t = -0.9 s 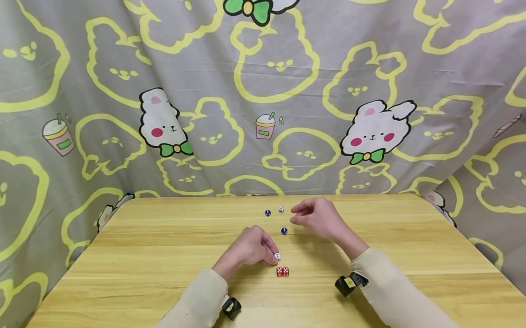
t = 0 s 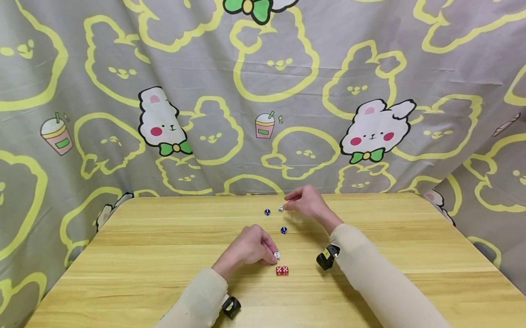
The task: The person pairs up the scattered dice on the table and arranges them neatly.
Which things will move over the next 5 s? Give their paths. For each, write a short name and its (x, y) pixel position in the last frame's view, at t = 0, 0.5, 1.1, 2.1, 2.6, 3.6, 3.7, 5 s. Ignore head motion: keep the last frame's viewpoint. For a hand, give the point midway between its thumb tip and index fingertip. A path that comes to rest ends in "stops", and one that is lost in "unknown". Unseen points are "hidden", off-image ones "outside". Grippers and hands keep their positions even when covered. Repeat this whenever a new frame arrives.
white die: (281, 209) (281, 208) (281, 209) (281, 208) (283, 206) (286, 209) (287, 210) (286, 249)
right hand: (285, 204) (282, 209) (282, 211) (282, 211) (284, 209) (287, 211) (287, 213) (288, 256)

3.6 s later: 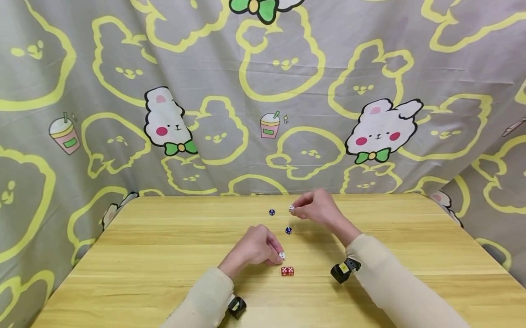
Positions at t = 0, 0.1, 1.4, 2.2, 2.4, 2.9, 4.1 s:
white die: (292, 209) (292, 210) (292, 249) (289, 254) stops
right hand: (292, 211) (293, 213) (293, 256) (291, 261) stops

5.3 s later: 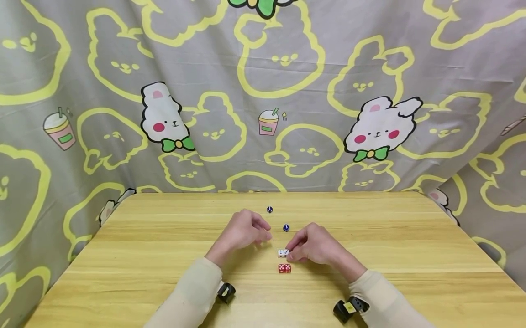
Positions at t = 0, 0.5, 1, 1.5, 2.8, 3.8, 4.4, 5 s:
blue die: (270, 210) (270, 210) (270, 210) (270, 209) (270, 210) (270, 222) (274, 231) (277, 237)
left hand: (271, 236) (264, 216) (265, 209) (269, 211) (270, 213) (271, 225) (274, 234) (277, 240)

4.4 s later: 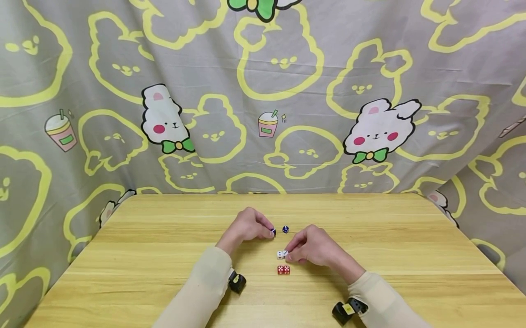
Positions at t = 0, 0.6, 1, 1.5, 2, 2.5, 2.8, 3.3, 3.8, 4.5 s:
blue die: (273, 232) (276, 238) stops
left hand: (273, 235) (277, 241) stops
right hand: (287, 259) (287, 259) (287, 260) (287, 260) (287, 260) (287, 260) (287, 260) (286, 254) (291, 235) (289, 230)

